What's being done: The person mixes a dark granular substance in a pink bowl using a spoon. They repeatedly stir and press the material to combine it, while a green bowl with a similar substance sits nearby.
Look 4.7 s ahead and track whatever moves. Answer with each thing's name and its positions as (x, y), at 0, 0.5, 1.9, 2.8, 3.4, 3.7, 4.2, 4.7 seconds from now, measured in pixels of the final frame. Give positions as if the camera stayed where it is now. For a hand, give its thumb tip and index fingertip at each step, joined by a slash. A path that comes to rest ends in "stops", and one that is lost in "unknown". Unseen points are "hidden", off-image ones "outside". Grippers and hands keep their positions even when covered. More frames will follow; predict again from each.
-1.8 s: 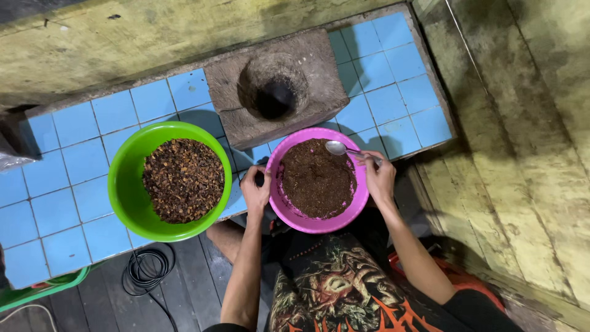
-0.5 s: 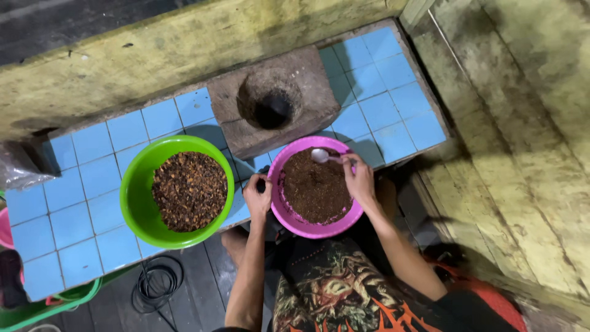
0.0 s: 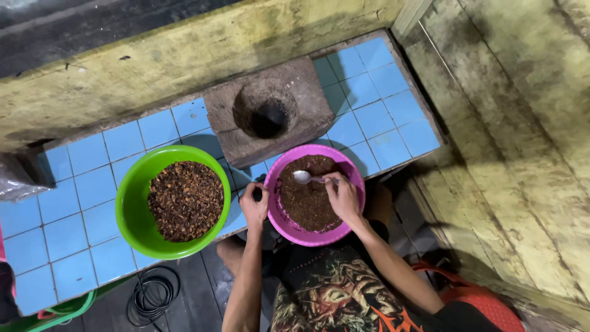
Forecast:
metal spoon: (313, 179) (309, 179) (300, 176) (313, 178) (312, 185) (312, 188) (315, 189) (315, 192)
right hand: (327, 181)/(323, 180) (321, 182)/(316, 181) (314, 179)/(309, 178) (329, 177)/(324, 177) (327, 184)/(321, 183) (329, 186)/(323, 185) (330, 189)/(324, 188) (330, 193)/(325, 191)

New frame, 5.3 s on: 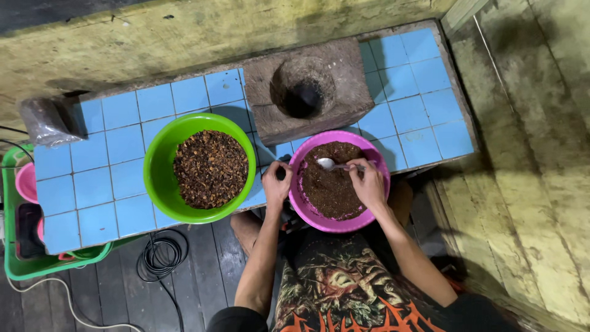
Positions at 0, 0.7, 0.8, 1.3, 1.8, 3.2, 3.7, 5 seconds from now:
metal spoon: (337, 166) (367, 153) (365, 157) (339, 153) (357, 162) (341, 182) (331, 172) (346, 161)
right hand: (352, 168)/(347, 166) (378, 165)/(375, 161) (368, 171)/(364, 163) (347, 166)/(340, 161) (369, 177)/(364, 171) (356, 187)/(352, 183) (348, 173)/(344, 171) (356, 166)/(351, 164)

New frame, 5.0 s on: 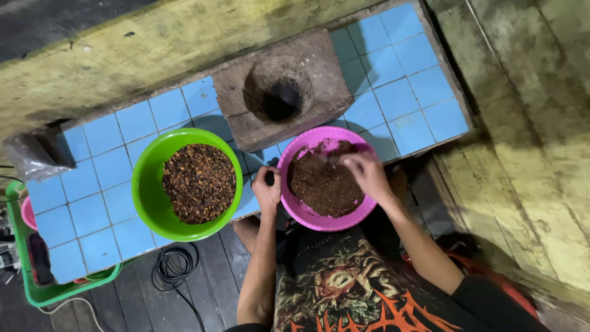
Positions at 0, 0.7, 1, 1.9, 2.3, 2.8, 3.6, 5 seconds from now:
metal spoon: (334, 159) (336, 171) (348, 164) (338, 173) (366, 171) (338, 160) (338, 177) (322, 178)
right hand: (344, 162)/(339, 161) (350, 185)/(346, 179) (363, 174)/(359, 168) (356, 183)/(351, 179) (386, 180)/(385, 177) (352, 167)/(348, 165) (356, 178)/(351, 177) (337, 175)/(336, 174)

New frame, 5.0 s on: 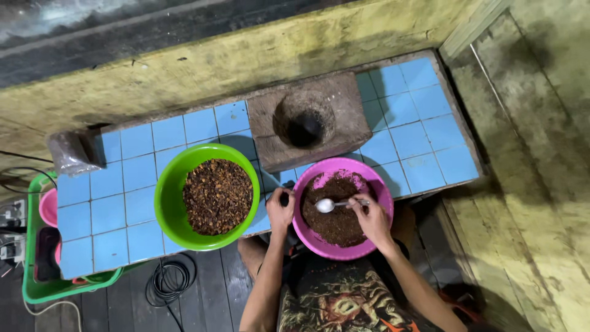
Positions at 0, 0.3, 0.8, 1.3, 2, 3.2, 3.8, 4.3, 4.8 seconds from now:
metal spoon: (336, 205) (342, 194) (332, 203) (337, 196) (350, 205) (323, 200) (361, 215) (345, 199) (349, 188)
right hand: (351, 203)/(350, 202) (364, 197)/(354, 197) (350, 205)/(343, 204) (356, 202)/(349, 201) (367, 207)/(365, 204) (342, 200)/(337, 198) (379, 221)/(375, 217) (363, 199)/(359, 198) (362, 193)/(361, 191)

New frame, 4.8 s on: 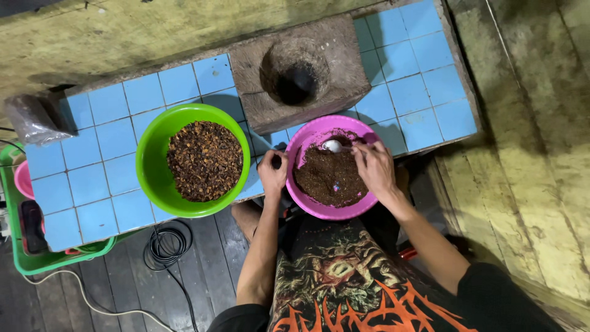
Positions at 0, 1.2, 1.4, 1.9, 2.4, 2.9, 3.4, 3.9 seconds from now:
metal spoon: (343, 147) (339, 146) (335, 146) (331, 146) stops
right hand: (356, 152)/(355, 150) (354, 155)/(350, 151) (350, 156)/(345, 152) (349, 156)/(344, 152) (348, 156)/(344, 153) (344, 157)/(340, 154) stops

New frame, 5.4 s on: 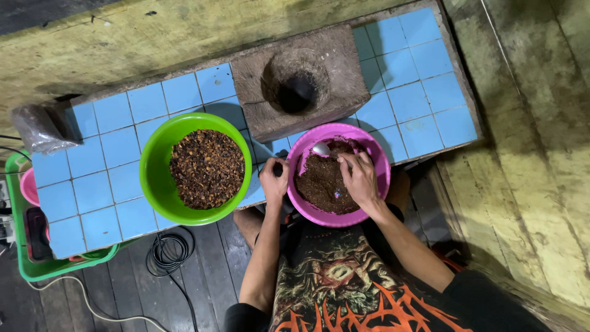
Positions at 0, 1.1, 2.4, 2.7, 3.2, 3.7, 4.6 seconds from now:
metal spoon: (330, 152) (322, 154) (335, 188) (348, 207) (330, 204) (365, 191) (373, 187)
right hand: (343, 160)/(341, 158) (339, 156)/(333, 155) (353, 191)/(346, 191) (363, 211)/(359, 208) (348, 209)/(344, 206) (383, 196)/(379, 193) (395, 187)/(392, 185)

